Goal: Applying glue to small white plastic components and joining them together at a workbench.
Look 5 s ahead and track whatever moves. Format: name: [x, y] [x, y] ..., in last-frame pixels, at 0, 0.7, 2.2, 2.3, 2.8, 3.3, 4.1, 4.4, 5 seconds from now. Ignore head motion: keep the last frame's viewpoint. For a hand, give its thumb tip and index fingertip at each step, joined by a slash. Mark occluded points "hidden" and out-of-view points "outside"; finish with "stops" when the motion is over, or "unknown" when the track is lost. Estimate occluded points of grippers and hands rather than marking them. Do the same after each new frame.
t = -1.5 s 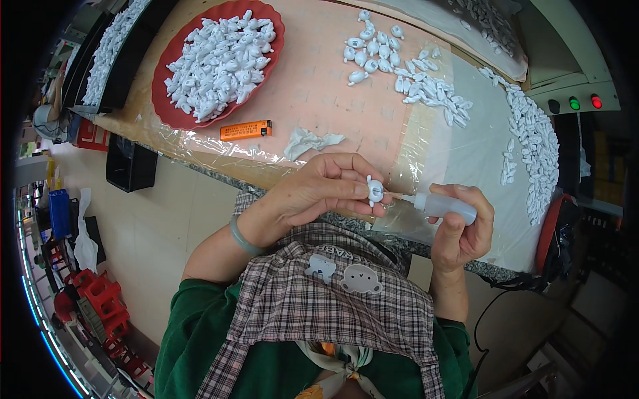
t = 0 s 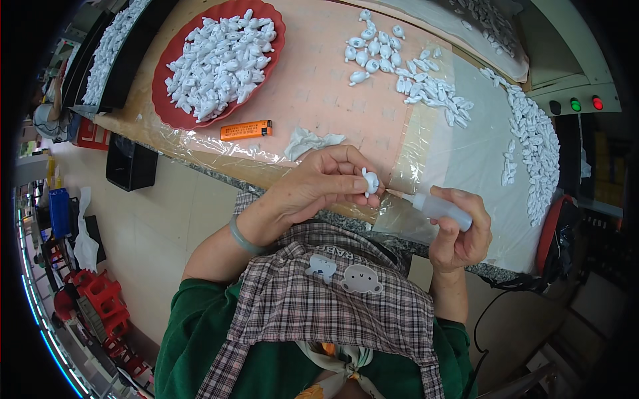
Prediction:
translucent glue bottle: [440, 209] [459, 180] [432, 196] [430, 197] [418, 211] [414, 212] [413, 221] [415, 226] [411, 232]
rounded white plastic body: [370, 182] [367, 180] [376, 187] [378, 189] [378, 202] [374, 206] [376, 204] [378, 208] [375, 210]
small slender white plastic piece: hidden hidden [398, 191] [396, 192] [389, 207] [383, 210] [385, 208] [390, 211] [386, 213]
left hand: [365, 182]/[371, 175] [361, 179]/[368, 171] [372, 188]/[382, 177] [373, 191]/[383, 180] [374, 211]/[383, 194] [370, 214]/[379, 198] [372, 213]/[383, 195] [372, 216]/[387, 201] [372, 218]/[384, 203]
right hand: [443, 219]/[457, 188] [454, 186]/[468, 166] [405, 195]/[409, 186] [403, 196]/[406, 189] [390, 208]/[393, 205] [387, 212]/[391, 208] [387, 209]/[392, 204] [385, 212]/[396, 206] [381, 216]/[392, 209]

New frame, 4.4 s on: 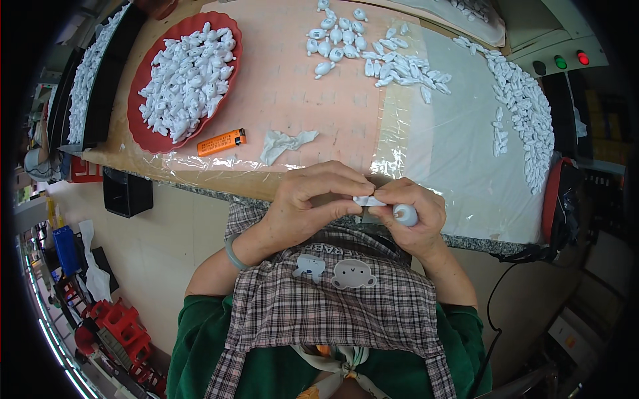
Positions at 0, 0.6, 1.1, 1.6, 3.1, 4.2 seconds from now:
translucent glue bottle: [404, 213] [401, 220] [395, 210] [415, 198] [430, 173] [432, 189]
rounded white plastic body: [323, 69] [323, 69] [323, 69] [323, 69] [342, 153] [354, 169]
left hand: [357, 209]/[369, 191] [358, 211]/[367, 194] [348, 200]/[360, 185] [192, 107]/[187, 78] [334, 158]/[352, 139] [344, 171]/[363, 155]
right hand: [371, 203]/[380, 195] [367, 208]/[377, 199] [360, 209]/[374, 189] [385, 188]/[393, 180] [427, 175]/[435, 155] [441, 202]/[447, 161]

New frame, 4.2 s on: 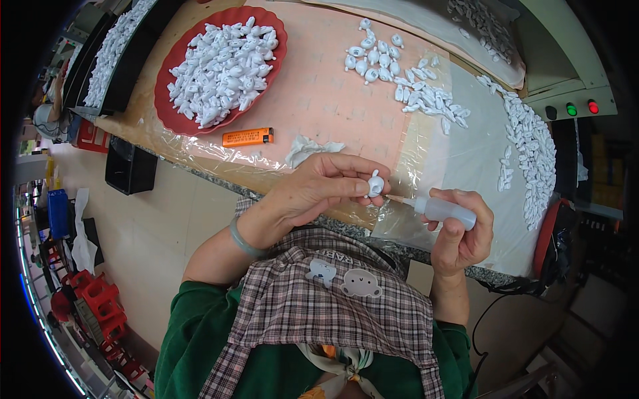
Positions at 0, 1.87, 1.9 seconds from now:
translucent glue bottle: [444, 211] [460, 186] [461, 179]
left hand: [367, 184]/[384, 173] [361, 180]/[368, 171] [360, 179]/[366, 170]
right hand: [452, 224]/[460, 189] [456, 189]/[468, 168] [453, 184]/[466, 163]

